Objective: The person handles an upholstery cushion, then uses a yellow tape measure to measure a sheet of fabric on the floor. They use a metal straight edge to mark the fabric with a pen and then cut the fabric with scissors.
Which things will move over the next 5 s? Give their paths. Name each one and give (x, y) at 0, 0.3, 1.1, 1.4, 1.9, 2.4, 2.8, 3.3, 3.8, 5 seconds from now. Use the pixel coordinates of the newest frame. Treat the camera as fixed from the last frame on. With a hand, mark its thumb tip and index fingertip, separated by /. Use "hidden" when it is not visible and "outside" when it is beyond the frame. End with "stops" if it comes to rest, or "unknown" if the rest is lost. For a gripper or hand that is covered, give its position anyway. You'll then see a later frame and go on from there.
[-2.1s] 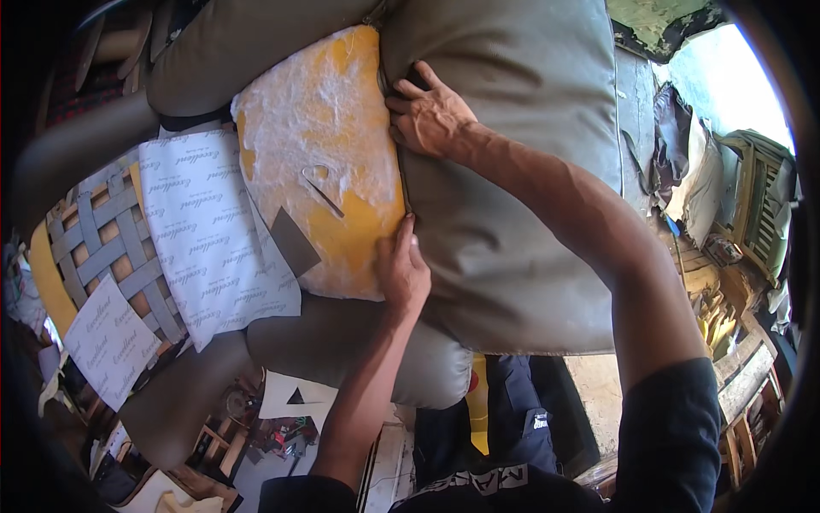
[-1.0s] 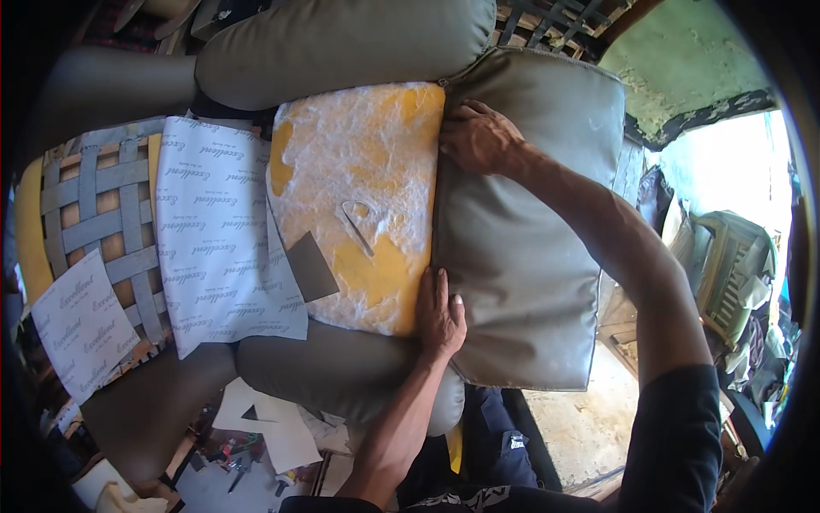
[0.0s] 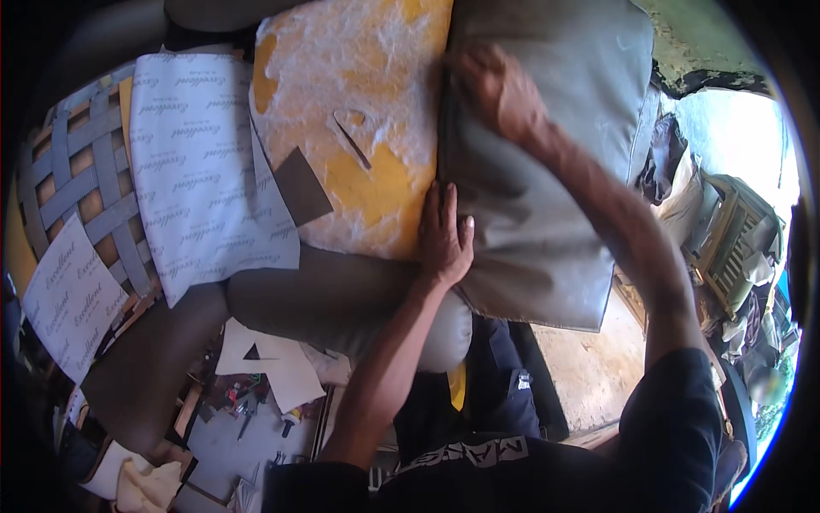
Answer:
gray-brown padded leather cushion: (538, 154) (564, 170) (555, 164) (562, 166) (558, 193) (555, 184) (596, 200) (576, 179) (557, 154) (563, 173)
large brown leather sheet with white printed backing: (205, 173) (205, 173) (205, 173) (205, 173) (205, 173) (205, 173) (205, 173) (205, 173) (205, 173) (273, 437)
left hand: (467, 220)/(451, 186) (442, 256)/(440, 246) (431, 243)/(421, 240) (431, 225)/(423, 220) (448, 221)/(423, 205) (448, 214)/(423, 196) (464, 196)/(440, 169) (486, 194)/(466, 154) (488, 181)/(464, 146) outside
right hand: (461, 82)/(456, 66) (474, 294)/(467, 274) (475, 292)/(460, 267) (493, 308)/(503, 275) (510, 305)/(515, 297) (494, 296)/(497, 290) (484, 329)/(491, 325) (461, 162)/(460, 119) (480, 106)/(468, 75) (296, 424)/(267, 336)

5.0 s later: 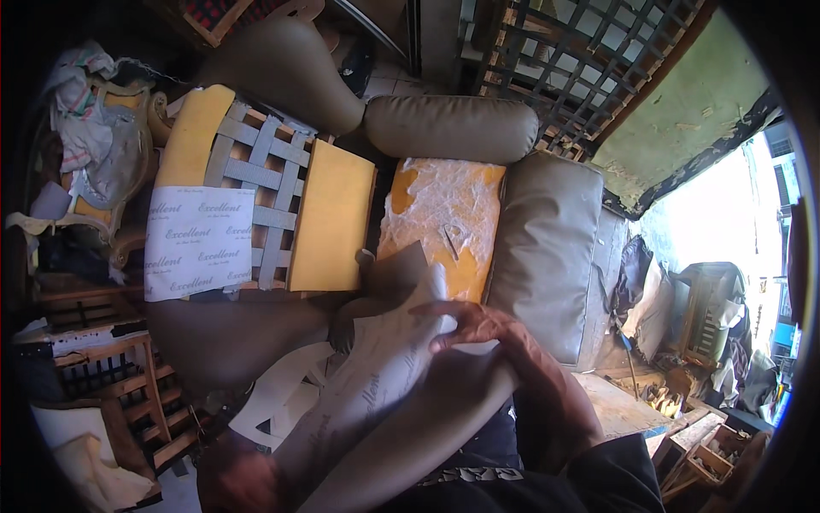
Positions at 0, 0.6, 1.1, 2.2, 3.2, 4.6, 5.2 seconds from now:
large brown leather sheet with white printed backing: (391, 391) (427, 255) (447, 230) (437, 237) (416, 257) (425, 270) (421, 271)
left hand: outside (318, 104)/(314, 90) (362, 299)/(343, 293) (366, 288)/(359, 270) (319, 359)/(318, 356) (356, 329)/(333, 328) (347, 329)/(326, 330)
right hand: (434, 352)/(415, 308) (532, 199)/(545, 173) (494, 322)/(517, 316) (495, 328)/(498, 331) (485, 351)/(492, 350) (481, 350)/(482, 366) (475, 351)/(475, 366)

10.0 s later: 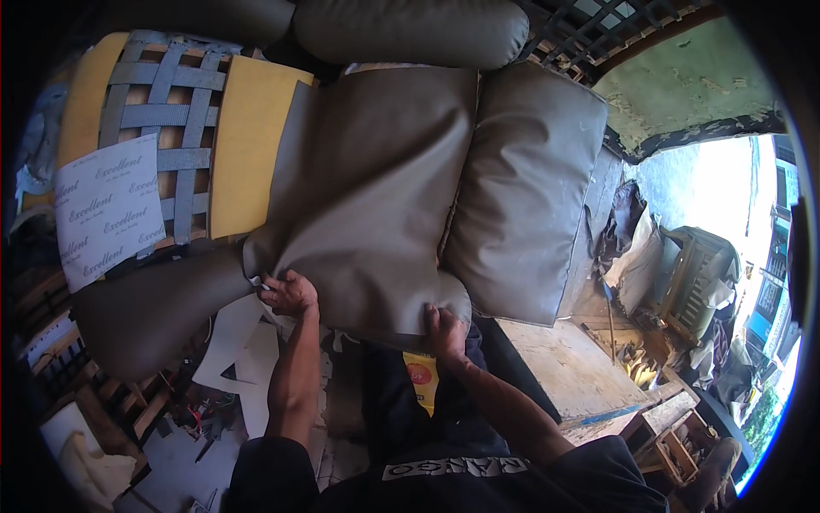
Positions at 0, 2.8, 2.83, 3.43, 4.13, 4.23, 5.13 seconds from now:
gray-brown padded leather cushion: (525, 192) (580, 480) (584, 477) (631, 487) (582, 425) stops
large brown leather sheet with white printed backing: (372, 203) (406, 186) stops
left hand: (286, 275)/(264, 277) (684, 424)/(694, 406) (678, 431)/(696, 415) (722, 464)/(728, 461) (583, 305)/(581, 298) (578, 310)/(573, 305) (537, 359)/(534, 361)
right hand: (431, 305)/(434, 320) outside outside outside (497, 464)/(503, 463) (487, 466)/(495, 469) (433, 495)/(434, 492)

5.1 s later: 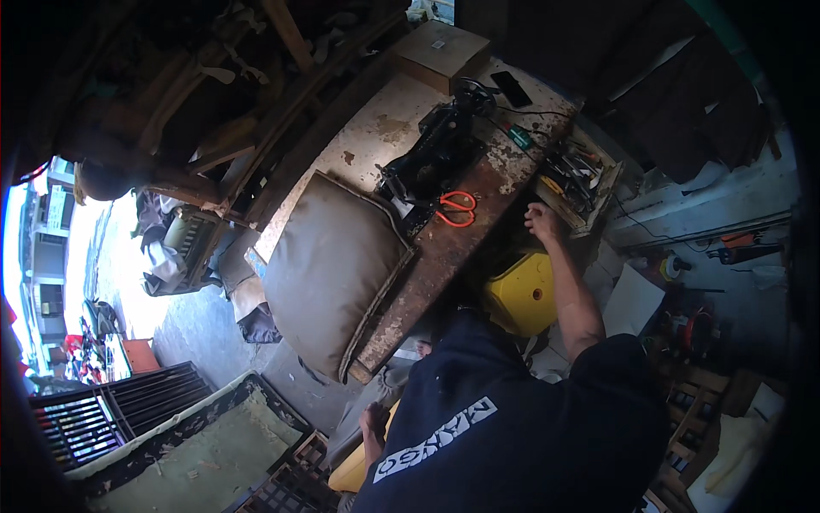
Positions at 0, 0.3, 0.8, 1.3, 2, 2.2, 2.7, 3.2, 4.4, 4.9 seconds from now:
left hand: (375, 403)/(377, 405) (376, 380)/(381, 378) (428, 413)/(432, 410) (450, 436)/(452, 432) (465, 444)/(466, 440) (478, 447)/(479, 444) (452, 424)/(456, 422) (429, 381)/(430, 381) (429, 434)/(431, 430) (496, 426)/(476, 422)
right hand: (530, 210)/(527, 205) (521, 195)/(516, 194) (476, 283)/(473, 284) (531, 331)/(534, 329) (516, 342)/(516, 342) (516, 347)/(516, 341) (540, 325)/(538, 328) (539, 294)/(541, 297) (496, 311)/(495, 309) (532, 351)/(531, 352)

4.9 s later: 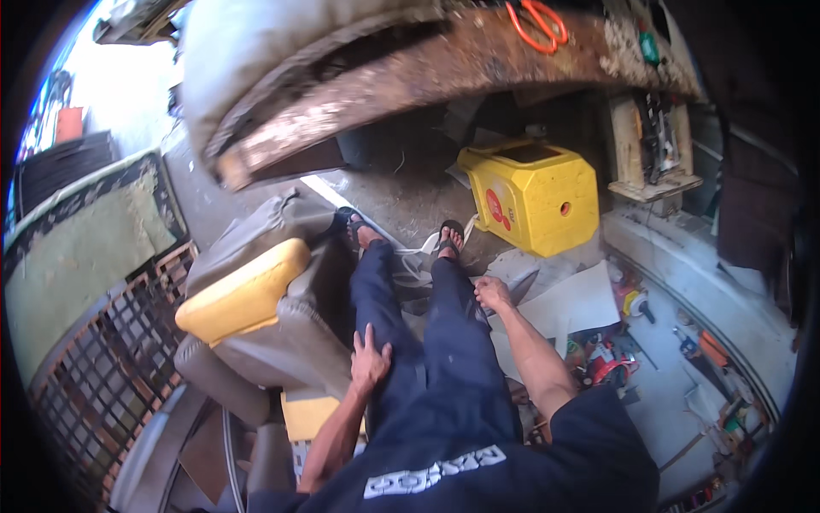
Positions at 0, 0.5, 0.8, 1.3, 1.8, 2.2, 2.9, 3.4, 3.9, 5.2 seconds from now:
gray-brown padded leather cushion: (282, 45) (282, 45) (282, 45) (282, 45) (282, 45) (282, 45) (282, 45) (260, 53) (292, 62) (109, 259)
large brown leather sheet with white printed backing: (282, 349) (282, 349) (282, 349) (282, 349) (282, 349) (282, 349) (282, 349) (282, 349) (282, 349) (278, 319)
left hand: (388, 345)/(367, 324) (400, 368)/(374, 350) (407, 364)/(374, 353) (398, 368)/(371, 353) (402, 351)/(377, 341) (361, 322)/(359, 318) (242, 177)/(269, 160) (197, 204)/(200, 204) (244, 235)/(245, 231) (215, 368)/(218, 353)
right hand: (478, 279)/(476, 279) (463, 212)/(468, 213) (477, 213)/(487, 211) (470, 224)/(477, 216) (462, 269)/(462, 271) (453, 266)/(453, 264) (325, 82)/(339, 85) outside/(473, 4) (471, 23)/(474, 30) (262, 369)/(246, 339)

